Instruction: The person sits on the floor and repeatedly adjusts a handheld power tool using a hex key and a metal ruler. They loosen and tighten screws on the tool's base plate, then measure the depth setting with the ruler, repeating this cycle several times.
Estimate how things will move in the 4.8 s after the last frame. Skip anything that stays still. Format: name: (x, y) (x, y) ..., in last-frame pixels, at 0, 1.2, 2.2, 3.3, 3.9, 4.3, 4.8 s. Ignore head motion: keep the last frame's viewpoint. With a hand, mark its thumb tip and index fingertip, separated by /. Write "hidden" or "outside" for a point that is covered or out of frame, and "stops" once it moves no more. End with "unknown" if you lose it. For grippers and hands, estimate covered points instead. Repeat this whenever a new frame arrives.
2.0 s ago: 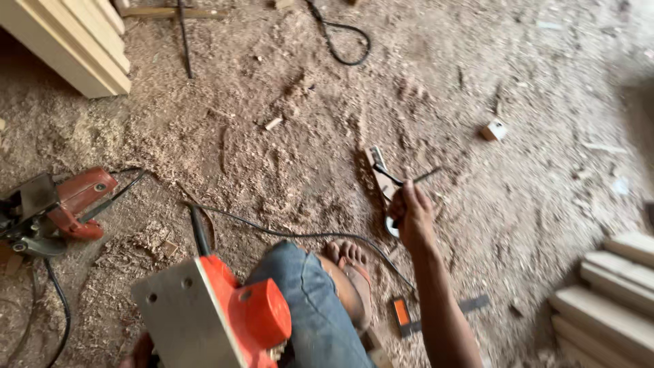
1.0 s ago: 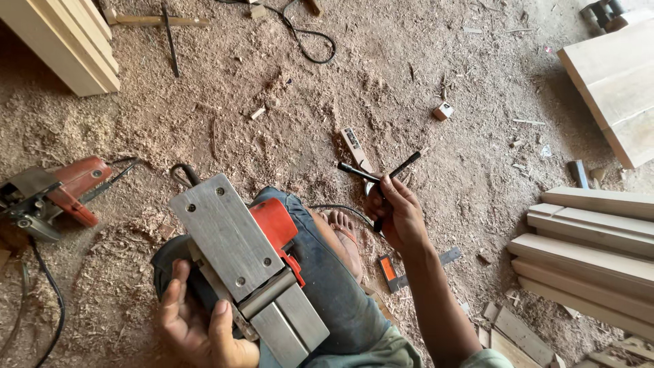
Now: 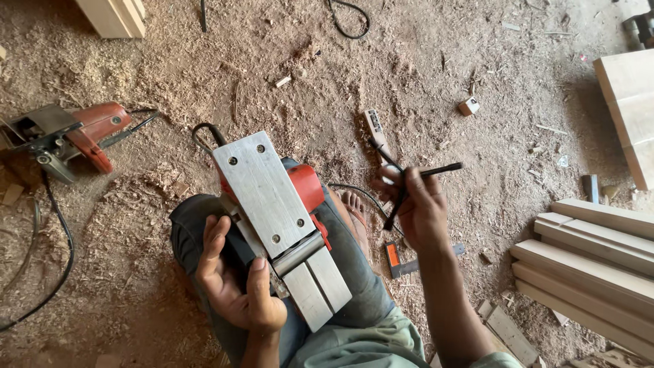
red electric planer with silver base: (278, 225) (273, 225) (272, 232) (267, 231) (270, 233) stops
black three-way socket wrench: (406, 175) (411, 232) (372, 244) (363, 238) (366, 253) (348, 266) (341, 269)
left hand: (256, 261)/(220, 235) (258, 272)/(236, 264) (262, 266)/(245, 260) stops
right hand: (411, 176)/(404, 173) (404, 254)/(390, 238) (385, 264)/(350, 254) (374, 248)/(349, 234) (363, 275)/(351, 255) (341, 287)/(327, 269) (348, 286)/(323, 277)

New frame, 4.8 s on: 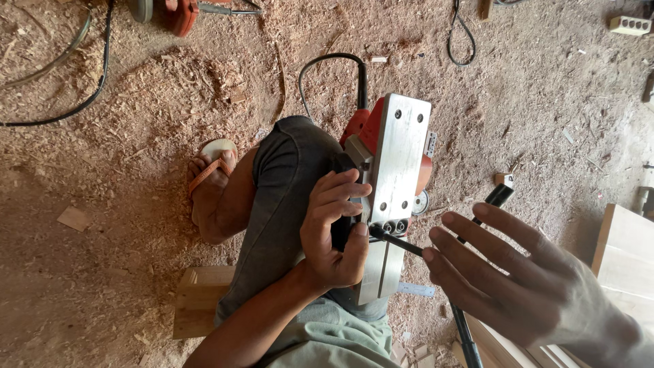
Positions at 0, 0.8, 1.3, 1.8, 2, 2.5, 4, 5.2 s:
red electric planer with silver base: (389, 193) (390, 191) (391, 190) (391, 190) (391, 191) (392, 184) (404, 151) (402, 150)
black three-way socket wrench: (448, 258) (452, 253) (447, 253) (440, 244) (500, 280) (458, 153) (442, 127) (442, 126)
left hand: (356, 221)/(355, 208) (357, 219)/(355, 205) (357, 218)/(356, 207) (354, 218)/(355, 209) (354, 220)/(356, 209) (358, 173)/(354, 165) (391, 154)/(385, 131) (388, 154)/(383, 131)
right hand: (441, 276)/(427, 257) (453, 272)/(431, 258) (427, 262)/(429, 236) (416, 254)/(427, 227) (463, 275)/(484, 249) (446, 153)/(436, 145) (438, 114)/(414, 114) (437, 114)/(413, 116)

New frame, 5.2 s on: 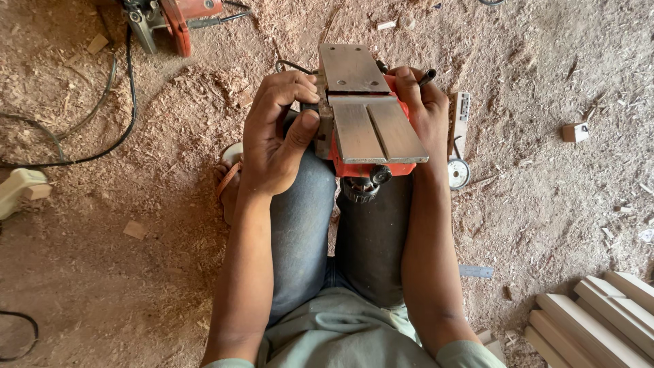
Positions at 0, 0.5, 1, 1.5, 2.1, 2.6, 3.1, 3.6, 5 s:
red electric planer with silver base: (363, 118) (363, 118) (363, 118) (363, 118) (361, 117) (362, 115) (361, 116) (361, 118) (349, 144)
black three-way socket wrench: (420, 81) (420, 82) (419, 81) (419, 82) (418, 82) (420, 81) (418, 82) (414, 82) (422, 163)
left hand: (313, 122)/(316, 101) (314, 123)/(315, 101) (314, 123)/(316, 102) (314, 123)/(316, 101) (313, 122)/(315, 101) (315, 119)/(316, 98) (312, 119)/(314, 99) (313, 126)/(314, 111) (320, 189)/(312, 173)
right hand: (405, 69)/(388, 79) (406, 70)/(389, 79) (405, 71)/(387, 79) (405, 71)/(386, 80) (404, 71)/(386, 80) (406, 70)/(387, 80) (404, 70)/(385, 80) (406, 74)/(390, 76) (427, 235)/(442, 238)

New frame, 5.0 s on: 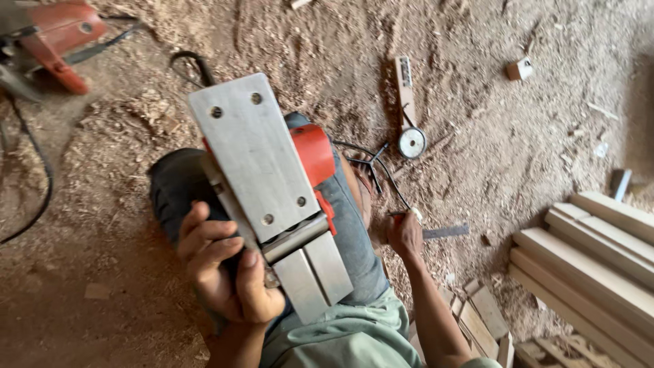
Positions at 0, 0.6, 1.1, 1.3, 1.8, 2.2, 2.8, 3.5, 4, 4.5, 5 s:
red electric planer with silver base: (272, 192) (269, 197) (257, 206) (259, 203) (263, 203) (265, 204) (262, 206) (249, 210) (242, 212) (238, 213) (241, 208)
metal try square ruler with orange handle: (429, 233) (422, 148) (313, 155) (318, 152) (326, 153) (326, 152) (322, 153) (283, 173) (275, 178) (269, 181) (261, 183)
left hand: (247, 255)/(233, 239) (244, 240)/(240, 249) (245, 240)/(240, 256) (248, 236)/(244, 255) (251, 237)/(246, 260) (248, 243)/(243, 260) (247, 248)/(237, 253) (252, 244)/(236, 256) (250, 247)/(233, 257) (244, 245)/(229, 256) (245, 252)/(235, 256)
right hand: (389, 217)/(404, 216) (529, 287)/(510, 252) (431, 272)/(405, 243) (439, 270)/(408, 244) (443, 275)/(411, 250) (434, 276)/(411, 255) (425, 276)/(408, 254) (410, 329)/(376, 292) (399, 331)/(370, 295) (389, 317)/(367, 294) (378, 315)/(363, 293)

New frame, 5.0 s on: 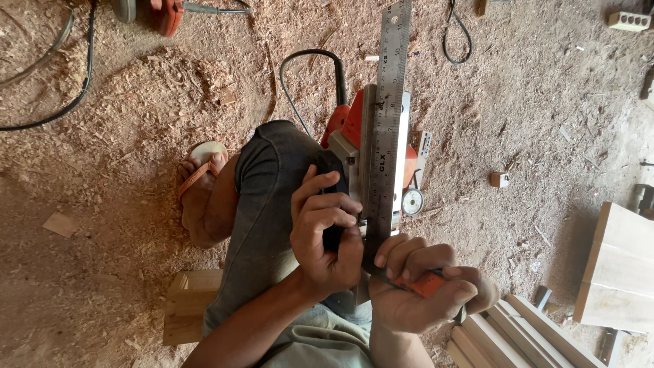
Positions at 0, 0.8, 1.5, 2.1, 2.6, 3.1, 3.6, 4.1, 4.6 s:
red electric planer with silver base: (362, 184) (381, 190) (359, 188) (362, 184) (376, 188) (386, 189) (386, 188) (382, 188) (389, 193)
black three-way socket wrench: hidden (443, 203) (401, 202) (418, 196) (547, 201) outside (637, 231) outside (568, 236)
metal try square ruler with orange handle: (383, 171) (524, 239) (404, 308) stops
left hand: (344, 222)/(346, 220) (349, 215)/(341, 213) (325, 221)/(318, 213) (328, 214)/(322, 210) (339, 210)/(333, 207) (352, 211)/(348, 209) (351, 212)/(344, 211) (345, 213)/(340, 212) (352, 219)/(347, 216)
right hand: (470, 290)/(451, 275) (450, 217)/(464, 214) (369, 204)/(376, 195) (387, 196)/(385, 190) (471, 199)/(460, 198) (500, 211)/(493, 203) (493, 212)/(483, 203) (502, 218)/(495, 209) (479, 210)/(478, 220)

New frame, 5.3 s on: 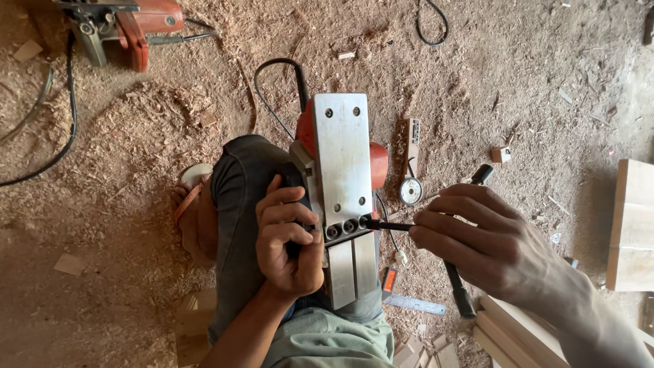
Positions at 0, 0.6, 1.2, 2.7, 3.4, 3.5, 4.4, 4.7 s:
red electric planer with silver base: (341, 194) (337, 191) (338, 193) (340, 193) (338, 193) (339, 193) (332, 185) (335, 188)
black three-way socket wrench: (441, 231) (425, 229) (436, 205) (446, 235) (423, 233) (422, 231) (409, 229) (457, 234)
left hand: (313, 228)/(303, 235) (314, 226)/(305, 231) (313, 224)/(308, 231) (314, 225)/(311, 231) (314, 226)/(312, 231) (313, 226)/(313, 231) (310, 222)/(314, 228) (312, 223)/(318, 230)
right hand: (419, 248)/(412, 232) (435, 235)/(416, 220) (443, 207)/(434, 207) (443, 246)/(421, 232) (427, 239)/(411, 224) (417, 235)/(408, 220) (398, 219)/(391, 214) (415, 237)/(423, 233)

